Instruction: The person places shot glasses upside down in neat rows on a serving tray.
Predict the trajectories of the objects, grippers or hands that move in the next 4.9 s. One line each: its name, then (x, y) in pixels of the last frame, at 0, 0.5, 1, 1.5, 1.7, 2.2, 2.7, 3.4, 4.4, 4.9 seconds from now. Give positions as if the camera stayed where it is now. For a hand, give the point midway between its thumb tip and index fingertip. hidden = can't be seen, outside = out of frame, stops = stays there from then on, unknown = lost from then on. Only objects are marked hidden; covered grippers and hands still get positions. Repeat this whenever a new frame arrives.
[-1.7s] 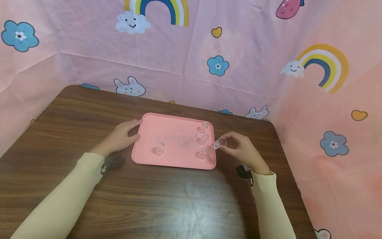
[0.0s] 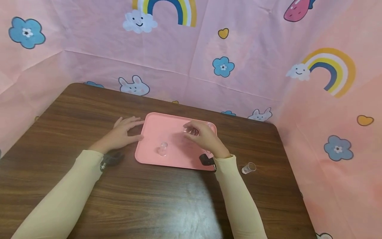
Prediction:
clear shot glass: (190, 131) (183, 124) (172, 126) (167, 132) stops
right hand: (178, 131) (174, 125) (167, 124) (161, 130) (160, 130) (177, 131) (229, 145) (246, 166) (243, 167) (240, 164)

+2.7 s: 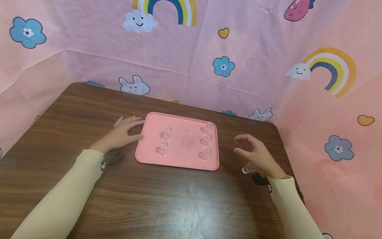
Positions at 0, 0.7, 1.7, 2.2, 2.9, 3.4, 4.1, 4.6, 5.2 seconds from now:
clear shot glass: (248, 169) (249, 168) (248, 167) (245, 164) (232, 144) (222, 132) (204, 120) (191, 121) (194, 118)
right hand: (229, 145) (246, 166) (243, 167) (240, 163) (226, 140) (214, 129) (197, 121) (183, 120) (188, 118)

